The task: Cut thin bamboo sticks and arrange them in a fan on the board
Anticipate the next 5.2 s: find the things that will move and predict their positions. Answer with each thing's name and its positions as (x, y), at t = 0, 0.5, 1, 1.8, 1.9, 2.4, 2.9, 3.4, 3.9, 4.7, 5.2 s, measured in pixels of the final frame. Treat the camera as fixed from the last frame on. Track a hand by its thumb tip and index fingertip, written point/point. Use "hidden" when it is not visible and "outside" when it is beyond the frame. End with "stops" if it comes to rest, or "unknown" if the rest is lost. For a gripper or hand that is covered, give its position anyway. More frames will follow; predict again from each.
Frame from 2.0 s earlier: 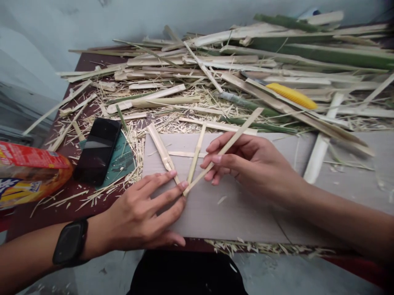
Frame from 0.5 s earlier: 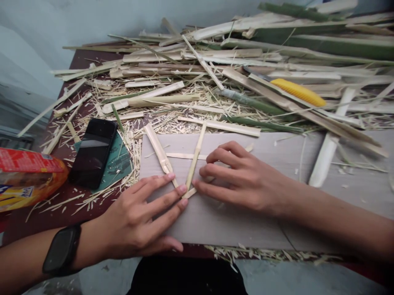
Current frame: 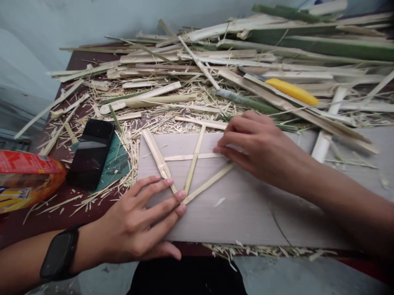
thin flat pale bamboo stick: (197, 157) (215, 137) (207, 108) (234, 159) (233, 158) (234, 158) (233, 158) (219, 152) (194, 155) (194, 155) (183, 156)
left hand: (184, 257)/(183, 208) (184, 260)/(182, 209) (184, 253)/(182, 202) (179, 263)/(182, 208) (179, 263)/(182, 208) (179, 256)/(181, 205) (181, 257)/(183, 202) (179, 254)/(182, 203) (179, 253)/(181, 205) (178, 270)/(179, 203) (177, 262)/(181, 204)
right hand: (216, 148)/(221, 152) (230, 136)/(237, 139) (236, 130)/(230, 129) (205, 186)/(196, 186) (205, 185)/(197, 186) (206, 184)/(198, 187) (206, 186)/(199, 189) (197, 176)/(190, 168) (184, 175)/(176, 165) (183, 174)/(178, 170) (177, 173)/(174, 162)

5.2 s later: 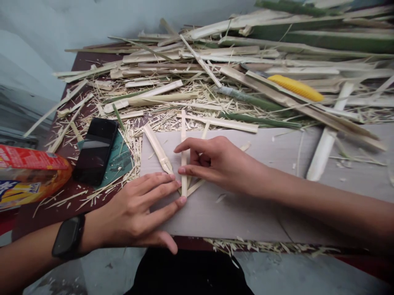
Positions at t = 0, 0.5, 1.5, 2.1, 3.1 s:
wide tapered bamboo stick: hidden hidden (238, 142) (233, 185) (233, 183)
left hand: (178, 255)/(182, 200) (180, 249)/(184, 199) (180, 254)/(184, 200) (179, 245)/(183, 196) (183, 254)/(184, 199)
right hand: (178, 170)/(175, 158) (200, 171)/(193, 170) (257, 138)/(259, 140) (276, 180)/(253, 182) (283, 153)/(281, 157)

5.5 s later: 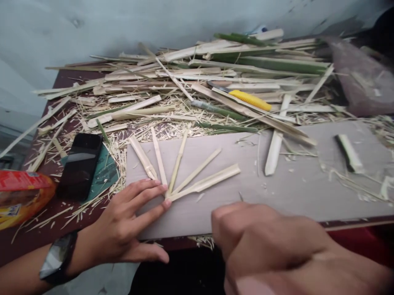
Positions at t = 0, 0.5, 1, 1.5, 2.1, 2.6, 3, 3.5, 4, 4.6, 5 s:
wide bamboo stick with a node: (145, 161) (145, 161) (145, 161) (145, 161) (145, 161) (145, 161) (145, 161) (143, 180) (145, 185) stops
thin yellow-green bamboo stick: (179, 161) (179, 161) (179, 161) (179, 161) (179, 161) (179, 161) (179, 161) (178, 168) stops
thin tan bamboo stick: (197, 171) (197, 171) (197, 171) (197, 171) (194, 177) (189, 168) (189, 159) (191, 167) stops
thin flat pale bamboo stick: (159, 158) (159, 158) (159, 158) (159, 158) (159, 158) (159, 158) (159, 158) (160, 168) (160, 174) (157, 176) (157, 176)
left hand: (170, 263)/(169, 203) (167, 255)/(170, 205) (166, 254)/(170, 204) (166, 259)/(169, 203) (163, 251)/(170, 204) (162, 243)/(171, 206) (162, 238)/(170, 205) (180, 261)/(183, 217) (195, 269)/(188, 216) (193, 262)/(190, 215) (190, 260)/(191, 216)

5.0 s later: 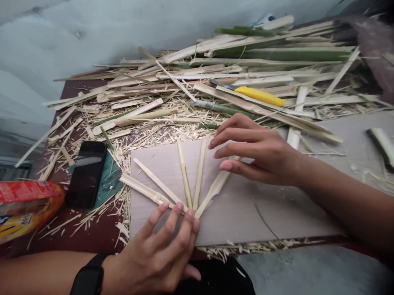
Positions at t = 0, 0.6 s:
right hand: (217, 168)/(218, 162) (211, 175)/(206, 167)

